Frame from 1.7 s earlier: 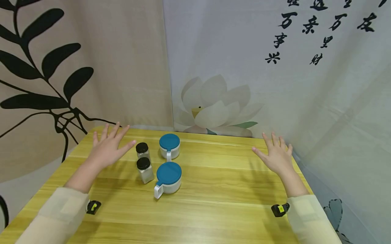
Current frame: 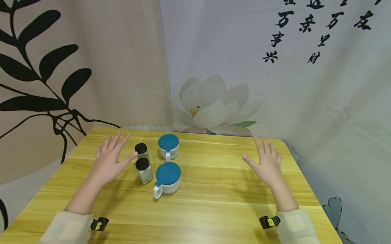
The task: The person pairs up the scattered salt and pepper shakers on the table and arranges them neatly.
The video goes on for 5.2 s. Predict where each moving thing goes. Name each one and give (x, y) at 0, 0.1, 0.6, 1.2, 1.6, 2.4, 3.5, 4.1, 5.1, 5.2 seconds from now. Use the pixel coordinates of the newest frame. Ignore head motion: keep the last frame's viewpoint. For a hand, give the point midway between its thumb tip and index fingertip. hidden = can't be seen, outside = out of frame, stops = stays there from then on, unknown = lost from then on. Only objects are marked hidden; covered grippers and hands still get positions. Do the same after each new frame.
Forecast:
left hand: (129, 143) (129, 144) (128, 147) (130, 150) (132, 152) (133, 154) (137, 157) (138, 159) stops
right hand: (246, 146) (245, 147) (242, 151) (234, 153) (230, 154) (220, 156) (211, 159) (204, 161) (189, 167) (187, 167)

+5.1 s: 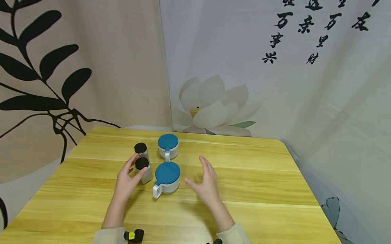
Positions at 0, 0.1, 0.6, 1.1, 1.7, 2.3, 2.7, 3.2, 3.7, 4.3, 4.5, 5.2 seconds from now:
right hand: (189, 167) (187, 167) (178, 170) (169, 174) (165, 174) (163, 173) (163, 173) (164, 173) (163, 173) (164, 173) (165, 173) (169, 172)

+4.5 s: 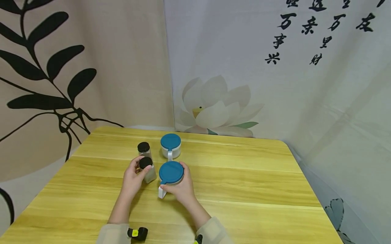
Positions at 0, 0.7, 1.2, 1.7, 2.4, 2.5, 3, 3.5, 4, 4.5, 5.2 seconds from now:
glass shaker with black cap: (148, 169) (149, 170) (151, 169) (155, 169) (160, 168) (161, 169) (165, 170) (170, 172) (175, 173) (181, 176) (188, 178)
white seasoning pot with blue lid: (171, 177) (176, 176) (180, 175) (184, 174) (191, 174) (192, 174) (196, 175) (201, 176) (206, 177) (210, 178) (219, 181)
left hand: (144, 161) (146, 161) (148, 161) (153, 160) (157, 161) (158, 161) (162, 163) (168, 164) (174, 166) (180, 169) (187, 171)
right hand: (167, 172) (172, 171) (176, 170) (180, 169) (187, 170) (188, 170) (192, 171) (198, 173) (203, 174) (207, 174) (217, 177)

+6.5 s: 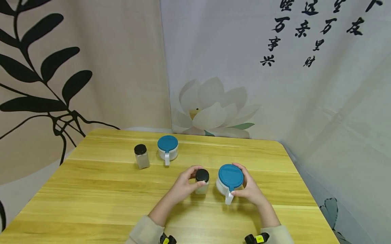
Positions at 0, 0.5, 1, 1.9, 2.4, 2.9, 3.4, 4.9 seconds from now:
glass shaker with black cap: (202, 181) (205, 181) (208, 181) (216, 180) (221, 180) (223, 181) (226, 180) (230, 181)
white seasoning pot with blue lid: (230, 181) (234, 181) (239, 180) (246, 181) (248, 182) (250, 183) stops
left hand: (201, 175) (205, 174) (208, 174) (217, 174) (222, 173) (224, 174) (226, 174) (231, 174)
right hand: (228, 177) (233, 177) (238, 177) (244, 177) (247, 178) (249, 178) stops

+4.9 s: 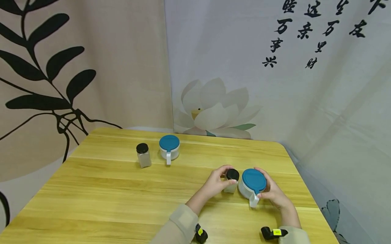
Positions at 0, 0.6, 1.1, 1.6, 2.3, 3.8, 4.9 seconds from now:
left hand: (232, 174) (233, 174) (233, 173) (233, 173) (233, 171) (222, 168) (202, 159)
right hand: (251, 180) (251, 180) (252, 179) (252, 178) (253, 176) (256, 172) (254, 170)

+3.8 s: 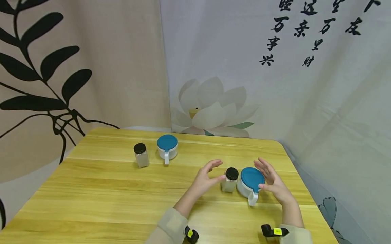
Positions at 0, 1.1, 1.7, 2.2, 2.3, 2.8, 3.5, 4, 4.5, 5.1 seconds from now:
left hand: (220, 167) (200, 158) (194, 155) (188, 153) (187, 152) (176, 148) (164, 139) (156, 143) (148, 143) (141, 138)
right hand: (254, 171) (252, 169) (246, 167) (241, 167) (241, 167) (235, 166) (220, 160) (215, 162) (203, 163) (195, 158)

